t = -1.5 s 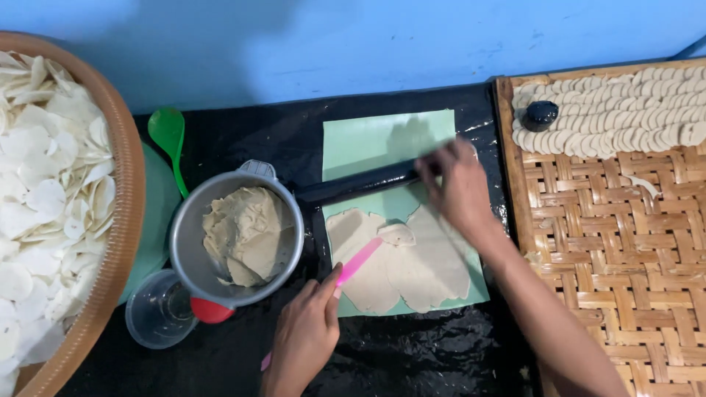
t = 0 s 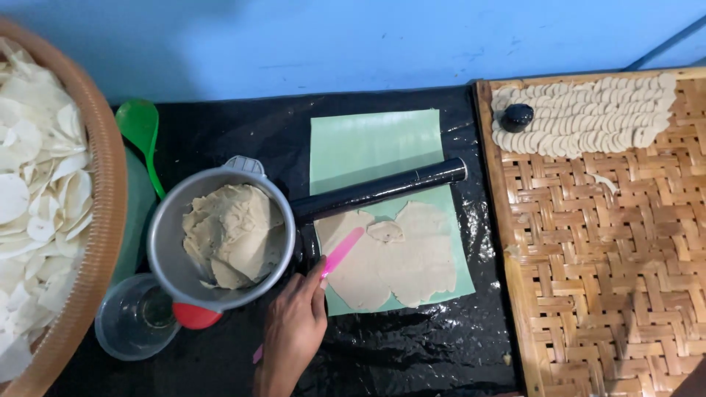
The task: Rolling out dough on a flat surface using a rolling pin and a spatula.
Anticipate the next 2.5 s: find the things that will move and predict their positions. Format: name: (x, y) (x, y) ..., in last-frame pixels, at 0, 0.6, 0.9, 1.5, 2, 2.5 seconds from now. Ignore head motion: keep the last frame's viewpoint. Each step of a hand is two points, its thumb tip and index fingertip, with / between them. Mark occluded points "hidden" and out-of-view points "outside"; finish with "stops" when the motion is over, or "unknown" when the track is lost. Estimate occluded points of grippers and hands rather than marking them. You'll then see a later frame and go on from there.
black rolling pin: (378, 190) (378, 190) (365, 194) (387, 238) (382, 226) (377, 204)
pink spatula: (317, 283) (197, 270) (195, 264) (203, 266) stops
left hand: (321, 286)/(324, 258) (215, 273)/(196, 240) (254, 254)/(235, 227) (374, 257)/(372, 223) (379, 229)/(355, 191) (377, 205)/(358, 178)

